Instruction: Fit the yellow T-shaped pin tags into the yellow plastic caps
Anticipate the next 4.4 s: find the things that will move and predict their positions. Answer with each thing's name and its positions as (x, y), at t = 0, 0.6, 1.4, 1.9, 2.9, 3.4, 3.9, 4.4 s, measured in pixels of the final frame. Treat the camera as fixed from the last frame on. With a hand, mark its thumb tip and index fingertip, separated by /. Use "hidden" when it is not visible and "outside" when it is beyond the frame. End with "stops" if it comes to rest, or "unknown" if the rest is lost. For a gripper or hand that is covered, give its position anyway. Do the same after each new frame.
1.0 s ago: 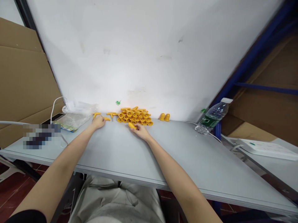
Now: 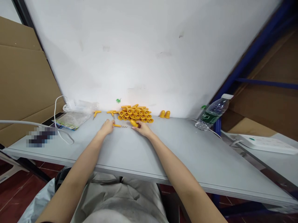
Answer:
yellow T-shaped pin tag: (118, 126) (119, 121) (123, 120) stops
left hand: (113, 125)/(115, 124) (115, 122)/(117, 119) (121, 122)/(123, 118) (120, 121)/(122, 117) (122, 121)/(123, 118) stops
right hand: (132, 127)/(133, 124) (134, 124)/(133, 120) (134, 122)/(134, 115) (135, 119)/(136, 121) (139, 112)/(138, 124) (138, 112)/(139, 124) (136, 118)/(135, 114) (135, 117)/(134, 117)

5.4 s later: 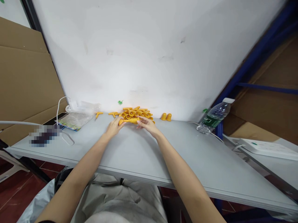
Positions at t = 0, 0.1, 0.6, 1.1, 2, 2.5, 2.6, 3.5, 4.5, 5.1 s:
yellow T-shaped pin tag: (124, 121) (124, 121) (124, 122) (143, 102) hidden hidden hidden hidden hidden hidden
yellow plastic cap: (133, 121) (133, 121) (133, 121) (151, 107) hidden hidden hidden hidden hidden hidden
yellow plastic cap: (163, 116) (163, 116) (163, 116) (163, 116) (163, 115) (164, 116) (164, 115) (167, 120) (162, 125) (161, 124)
left hand: (124, 122)/(124, 120) (124, 123)/(124, 120) (125, 123)/(124, 120) (120, 119)/(119, 113) (120, 120)/(121, 116) (121, 121)/(122, 117) (121, 121)/(122, 117) (121, 121)/(122, 118) (119, 121)/(121, 118) (102, 121)/(101, 121)
right hand: (136, 121)/(135, 118) (136, 120)/(135, 118) (136, 115)/(136, 122) (149, 104)/(151, 105) (160, 114)/(163, 108) (161, 118)/(163, 114) (162, 117)/(165, 114) (167, 117)/(167, 116) (162, 120)/(162, 121) (157, 125)/(160, 126)

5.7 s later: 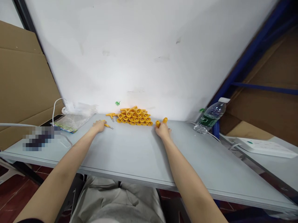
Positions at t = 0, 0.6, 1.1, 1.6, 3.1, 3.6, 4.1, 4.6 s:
yellow T-shaped pin tag: (108, 126) (116, 116) (120, 122) stops
yellow plastic cap: (158, 124) (140, 113) (133, 122) stops
left hand: (103, 126)/(106, 123) (112, 119)/(114, 116) (116, 125)/(119, 121) (118, 124)/(121, 120) (120, 124)/(123, 120) stops
right hand: (156, 126)/(157, 125) (138, 116)/(140, 113) (134, 123)/(137, 121) (133, 124)/(135, 121) (137, 120)/(138, 124) (135, 122)/(135, 117) (134, 123)/(134, 118) (134, 121)/(134, 121)

